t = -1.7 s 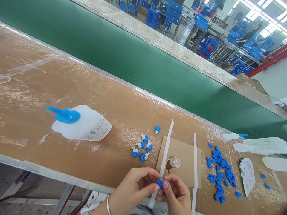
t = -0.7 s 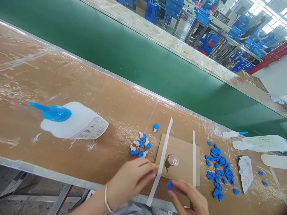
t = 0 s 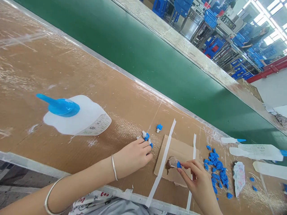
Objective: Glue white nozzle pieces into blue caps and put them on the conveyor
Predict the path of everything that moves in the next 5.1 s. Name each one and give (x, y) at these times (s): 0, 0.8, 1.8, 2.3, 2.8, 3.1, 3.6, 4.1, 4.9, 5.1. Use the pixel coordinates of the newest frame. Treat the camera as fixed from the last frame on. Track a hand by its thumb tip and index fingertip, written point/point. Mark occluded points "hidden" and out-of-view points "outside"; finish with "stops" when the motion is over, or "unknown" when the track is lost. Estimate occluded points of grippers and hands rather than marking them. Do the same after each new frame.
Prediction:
blue piece with white nozzle: (157, 163) (174, 172) (167, 136) (159, 128) stops
blue piece with white nozzle: (151, 144) (151, 144) (151, 144) (151, 144) (152, 151) (154, 156) (156, 166) (182, 179) (166, 138) (165, 131)
small blue cap: (179, 165) (188, 180) hidden hidden hidden hidden hidden hidden hidden hidden
small blue cap: hidden hidden (218, 203) (207, 195) (201, 184) (182, 166) (179, 165) (188, 179) hidden hidden
left hand: (146, 156)/(144, 158) (175, 168)/(177, 168) (171, 138)/(169, 136) (155, 137)/(152, 133) (145, 144)/(153, 146) (149, 149)/(150, 152) (156, 172)/(162, 169) (187, 177)/(191, 177) (168, 140)/(167, 139) (166, 133)/(166, 130)
right hand: (179, 167)/(179, 166) (185, 186)/(185, 178) (215, 205)/(215, 200) (209, 200)/(205, 195) (199, 187)/(197, 183) (183, 170)/(182, 167) (178, 167)/(180, 167) (185, 185)/(185, 178) (216, 201)/(214, 196) (208, 194)/(207, 190)

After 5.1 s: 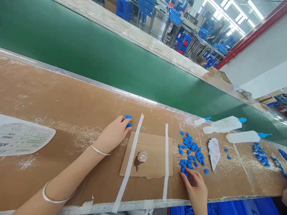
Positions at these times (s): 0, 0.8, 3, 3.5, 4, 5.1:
blue piece with white nozzle: (129, 125) (125, 119) stops
blue piece with white nozzle: hidden (95, 153) (136, 164) (130, 120) (131, 112) (131, 112)
blue piece with white nozzle: (100, 144) (100, 144) (100, 144) (102, 144) (103, 143) (104, 158)
small blue cap: (183, 170) (180, 164) hidden hidden hidden hidden
small blue cap: hidden hidden hidden (185, 174) (168, 169) (141, 156)
left hand: (130, 126)/(132, 124) (86, 156)/(96, 152) (137, 163)/(142, 163) (132, 122)/(134, 121) (95, 145)/(102, 145) (100, 158)/(107, 159)
right hand: (183, 174)/(184, 171) (179, 169)/(181, 165) unknown

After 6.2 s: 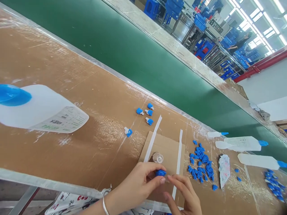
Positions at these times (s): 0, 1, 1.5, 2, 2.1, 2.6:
blue piece with white nozzle: (161, 173) (150, 111) stops
blue piece with white nozzle: (128, 132) (128, 132) (128, 132) (130, 134) (131, 135) (138, 155)
small blue cap: hidden (190, 169) (190, 168) (188, 165) (188, 165) (163, 159)
left hand: (167, 180)/(168, 179) (124, 138)/(125, 132) (119, 135)/(127, 131) (127, 133)/(129, 136) (127, 134)/(130, 136) (143, 160)/(144, 155)
right hand: (168, 189)/(167, 177) (188, 169)/(186, 166) (190, 171)/(188, 167) (188, 168)/(186, 164) (188, 167)/(187, 165) (162, 163)/(163, 163)

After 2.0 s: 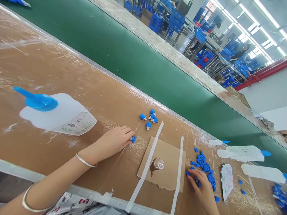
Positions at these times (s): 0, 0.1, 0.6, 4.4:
blue piece with white nozzle: (133, 139) (133, 139) (140, 159) hidden
small blue cap: (188, 173) (188, 173) (163, 165) hidden
left hand: (130, 138)/(132, 140) (130, 139)/(132, 141) (145, 164)/(146, 160) unknown
right hand: (188, 175)/(187, 172) (188, 175)/(187, 172) (162, 168)/(163, 169) (201, 210)/(196, 199)

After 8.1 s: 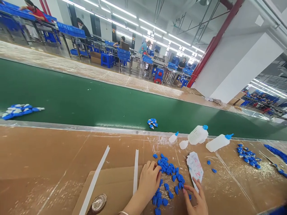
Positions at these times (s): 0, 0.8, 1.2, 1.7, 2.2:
left hand: (157, 170)/(161, 171) (160, 169)/(162, 171) (159, 171)/(161, 175) (162, 183)/(164, 182) (158, 169)/(162, 167)
right hand: (183, 190)/(181, 187) (170, 177)/(167, 176) (171, 177)/(170, 177) (169, 175)/(169, 173) (170, 175)/(169, 176)

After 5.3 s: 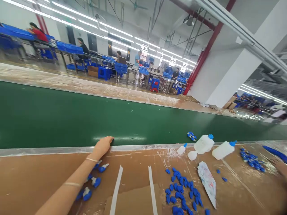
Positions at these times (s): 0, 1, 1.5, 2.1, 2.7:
left hand: (118, 140)/(116, 138) outside outside outside outside

